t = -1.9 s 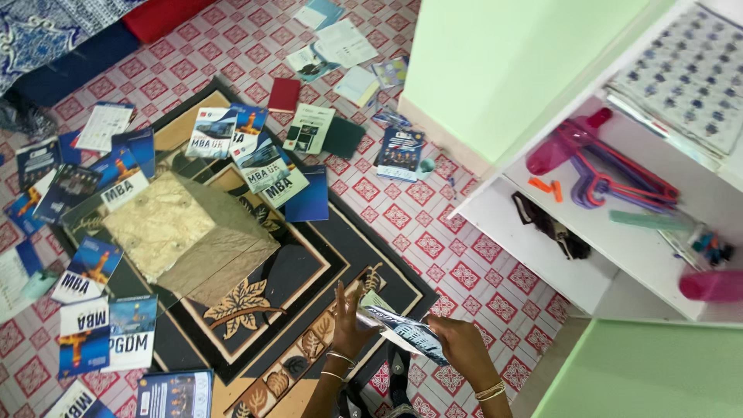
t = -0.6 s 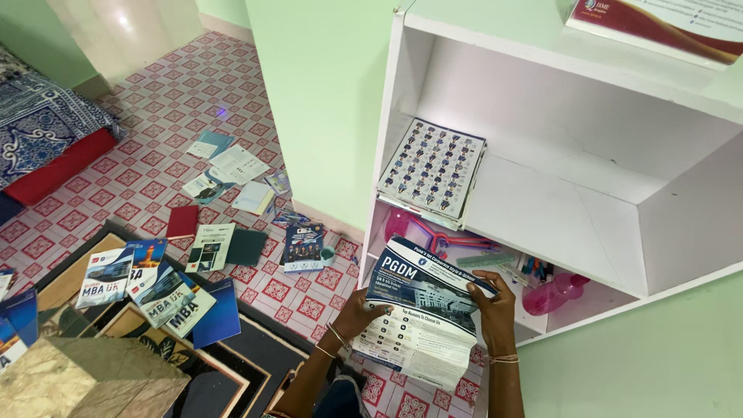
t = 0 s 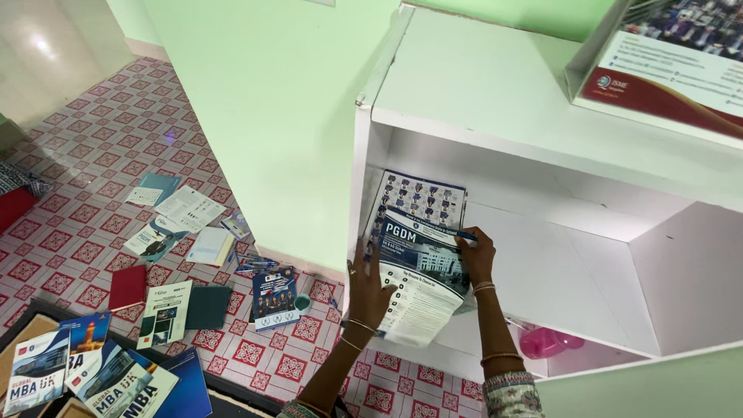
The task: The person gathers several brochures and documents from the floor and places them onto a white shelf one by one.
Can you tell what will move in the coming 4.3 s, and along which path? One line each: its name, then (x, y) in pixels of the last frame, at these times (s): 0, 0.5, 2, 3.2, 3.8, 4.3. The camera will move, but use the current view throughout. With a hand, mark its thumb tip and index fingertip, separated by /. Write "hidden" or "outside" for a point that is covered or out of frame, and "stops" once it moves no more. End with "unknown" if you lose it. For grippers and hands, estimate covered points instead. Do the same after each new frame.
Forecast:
navy and white PGDM leaflet: (416, 274) (422, 256) (412, 222) hidden hidden hidden
left hand: (396, 287)/(373, 243) (427, 280)/(419, 251) (395, 269)/(378, 241) outside outside outside
right hand: (456, 237)/(461, 235) (455, 208)/(462, 191) (396, 252)/(393, 230) outside outside outside

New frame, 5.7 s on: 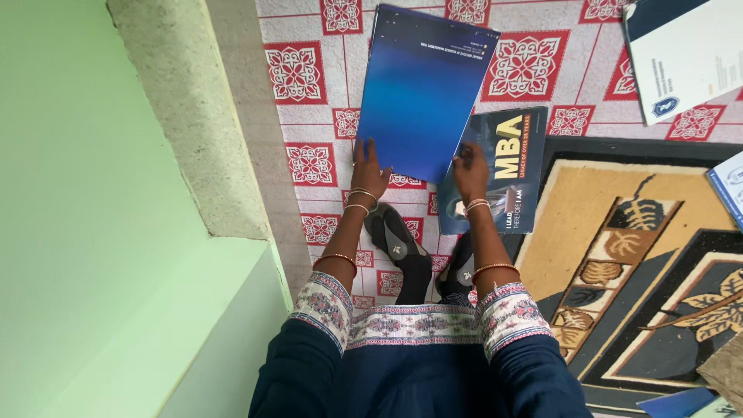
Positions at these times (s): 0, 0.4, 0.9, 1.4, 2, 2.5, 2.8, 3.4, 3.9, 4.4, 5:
blue gradient brochure: (420, 95) (429, 101) (425, 134) outside hidden hidden hidden hidden hidden hidden outside
left hand: (388, 170)/(370, 140) (387, 147)/(360, 131) (388, 178)/(382, 160) (396, 372)/(393, 320) outside outside unknown
right hand: (455, 158)/(465, 146) (455, 149)/(465, 143) (455, 174)/(467, 163) (545, 404)/(568, 348) outside outside outside outside outside outside outside

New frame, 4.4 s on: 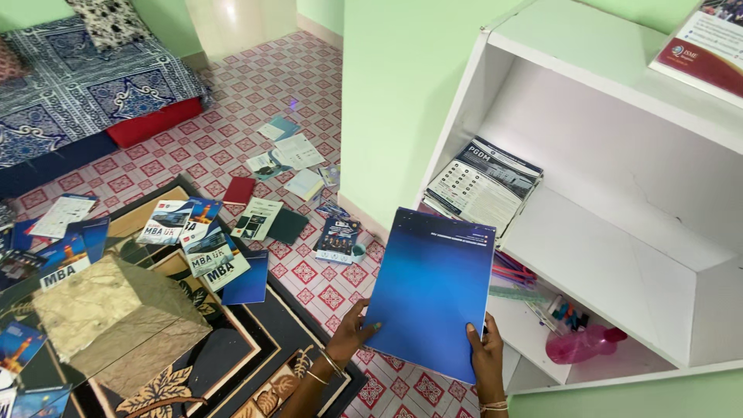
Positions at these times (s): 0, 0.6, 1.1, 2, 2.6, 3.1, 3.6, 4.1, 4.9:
blue gradient brochure: (432, 293) (446, 182) (456, 149) (467, 144) (467, 144) hidden hidden hidden hidden
left hand: (380, 327)/(379, 301) (410, 235)/(413, 220) (417, 230)/(420, 203) (415, 259)/(422, 223) (400, 335)/(395, 314) outside/(351, 413) outside outside outside
right hand: (466, 324)/(471, 308) (488, 260)/(493, 255) (492, 234)/(500, 233) (445, 248)/(456, 234) (405, 319)/(403, 306) (356, 397)/(346, 389) outside outside outside

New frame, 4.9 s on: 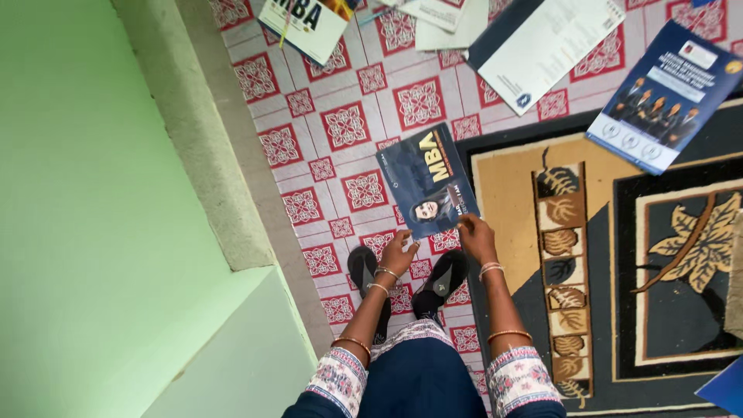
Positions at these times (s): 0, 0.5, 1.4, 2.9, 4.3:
dark MBA brochure with a woman's portrait: (427, 181) (414, 160) (442, 200) outside outside
left hand: (418, 244)/(410, 231) (396, 186)/(378, 186) (403, 207)/(396, 182) outside outside
right hand: (459, 224)/(461, 217) (441, 168)/(454, 148) (477, 204)/(482, 193) outside outside

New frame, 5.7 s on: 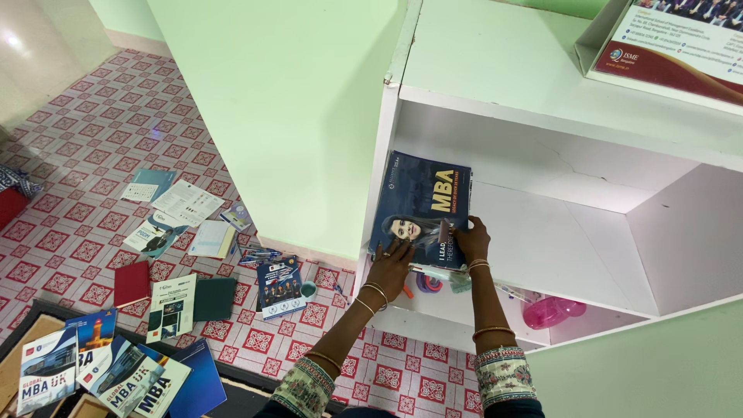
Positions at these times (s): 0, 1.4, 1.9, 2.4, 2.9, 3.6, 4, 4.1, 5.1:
dark MBA brochure with a woman's portrait: (423, 210) (409, 154) stops
left hand: (408, 269)/(412, 246) outside/(417, 402) outside outside outside outside outside outside outside
right hand: (451, 230)/(467, 219) (442, 402)/(427, 394) outside outside outside outside outside outside outside

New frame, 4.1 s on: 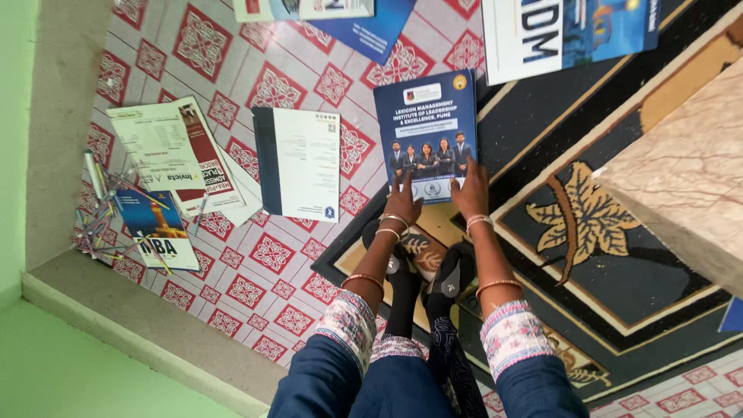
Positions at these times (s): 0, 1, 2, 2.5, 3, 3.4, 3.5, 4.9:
blue Lexicon Management brochure: (427, 138) (432, 170) outside outside outside outside outside outside
left hand: (421, 200)/(406, 168) (394, 200)/(395, 185) outside unknown
right hand: (453, 181)/(469, 156) (466, 195)/(472, 181) outside outside outside outside outside outside

